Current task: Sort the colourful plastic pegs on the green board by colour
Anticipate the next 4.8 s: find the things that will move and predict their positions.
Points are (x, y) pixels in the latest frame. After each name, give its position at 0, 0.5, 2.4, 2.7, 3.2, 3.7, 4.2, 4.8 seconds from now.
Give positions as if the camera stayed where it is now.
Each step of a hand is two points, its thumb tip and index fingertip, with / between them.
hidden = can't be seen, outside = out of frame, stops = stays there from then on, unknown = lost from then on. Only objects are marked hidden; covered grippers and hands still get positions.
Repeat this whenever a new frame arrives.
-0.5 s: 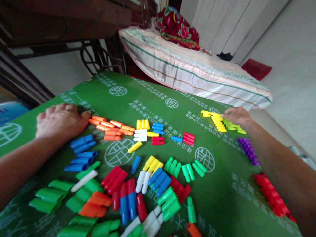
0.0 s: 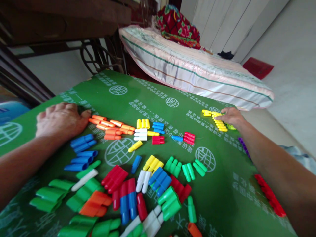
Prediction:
yellow single peg: (153, 134) (153, 134) (151, 126) (193, 135) (201, 141) (219, 124) (217, 125) hidden

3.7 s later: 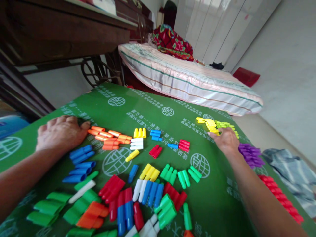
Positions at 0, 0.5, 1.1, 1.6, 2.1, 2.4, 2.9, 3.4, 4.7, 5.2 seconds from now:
yellow single peg: (132, 155) (132, 155) (132, 155) (129, 159) (137, 154) (208, 128) (213, 133) (217, 136) hidden hidden
yellow triple peg: hidden hidden hidden hidden hidden hidden hidden hidden outside (190, 184)
left hand: (90, 121)/(76, 121) (90, 121)/(75, 121) (90, 123)/(77, 122) (90, 124)/(78, 123) (90, 123)/(76, 122) (90, 122)/(76, 121) (90, 121)/(75, 121) (91, 122)/(77, 121) (91, 126)/(82, 123) (91, 124)/(79, 122)
right hand: (209, 133)/(217, 133) (209, 127)/(216, 131) (196, 135)/(199, 134) (125, 161)/(135, 158) (130, 162)/(140, 155) (201, 129)/(210, 129) (210, 128)/(219, 132) (219, 125)/(224, 130) outside (196, 196)/(200, 184)

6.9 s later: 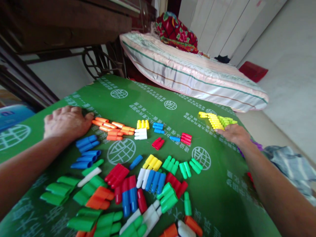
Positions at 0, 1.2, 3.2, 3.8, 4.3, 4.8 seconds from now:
yellow triple peg: (143, 124) (143, 124) hidden (205, 121) stops

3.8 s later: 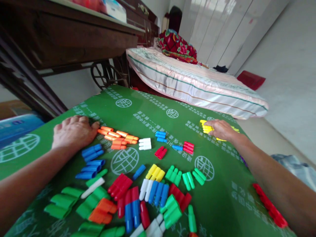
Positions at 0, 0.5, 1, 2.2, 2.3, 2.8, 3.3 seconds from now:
yellow triple peg: (156, 173) (156, 173) (156, 173) (153, 177) (159, 171) (208, 126) (209, 127)
right hand: (210, 133)/(204, 125) (210, 133)/(206, 130) (211, 132)/(207, 129) (163, 172)/(160, 177) (167, 168)/(164, 173) (210, 131)/(205, 124) (210, 131)/(205, 123)

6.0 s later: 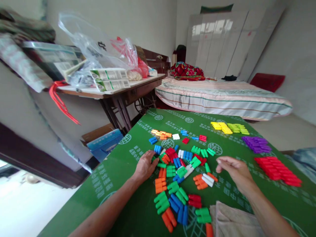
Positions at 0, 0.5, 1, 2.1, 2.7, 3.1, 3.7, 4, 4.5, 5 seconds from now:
red triple peg: (203, 138) (203, 138) (203, 138) (203, 138) (200, 148) (198, 156) stops
white double peg: (208, 180) (208, 180) (208, 180) (208, 180) (208, 180) (208, 180) (208, 180) (211, 198) (212, 185) (207, 133)
left hand: (157, 158)/(157, 153) (157, 164)/(157, 159) (157, 166)/(156, 160) (152, 158)/(151, 154) (153, 158)/(151, 153) (153, 158)/(152, 154) (154, 158)/(154, 156) (155, 158)/(154, 157) (155, 158)/(154, 157) (148, 146)/(146, 145)
right hand: (218, 159)/(216, 161) (219, 160)/(218, 163) (218, 162)/(216, 163) (201, 138)/(203, 133) (195, 149)/(194, 146) (193, 156)/(191, 154) (203, 181)/(202, 183) (215, 204)/(212, 203) (216, 186)/(213, 182) (208, 136)/(205, 135)

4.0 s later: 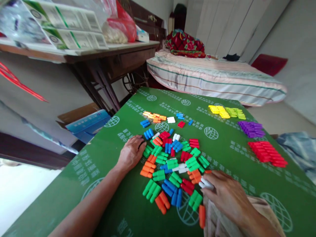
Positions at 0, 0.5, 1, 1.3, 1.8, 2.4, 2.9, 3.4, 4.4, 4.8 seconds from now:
white double peg: (206, 184) (209, 174) (204, 117) (200, 110) (200, 107) (197, 105) stops
white triple peg: (171, 120) (171, 120) (171, 120) (171, 120) (171, 120) (168, 120) (200, 111) (204, 113) (201, 111) (199, 109)
left hand: (146, 144)/(145, 142) (145, 143)/(145, 142) (138, 131)/(136, 129) (138, 120)/(133, 119) (139, 121)/(134, 120) (139, 122)/(135, 120) stops
right hand: (207, 187)/(204, 186) (211, 172)/(207, 168) (203, 121)/(200, 119) (202, 114)/(198, 111) (203, 110)/(198, 105) (170, 124)/(169, 123) (200, 114)/(195, 109) (206, 115)/(202, 111) unknown

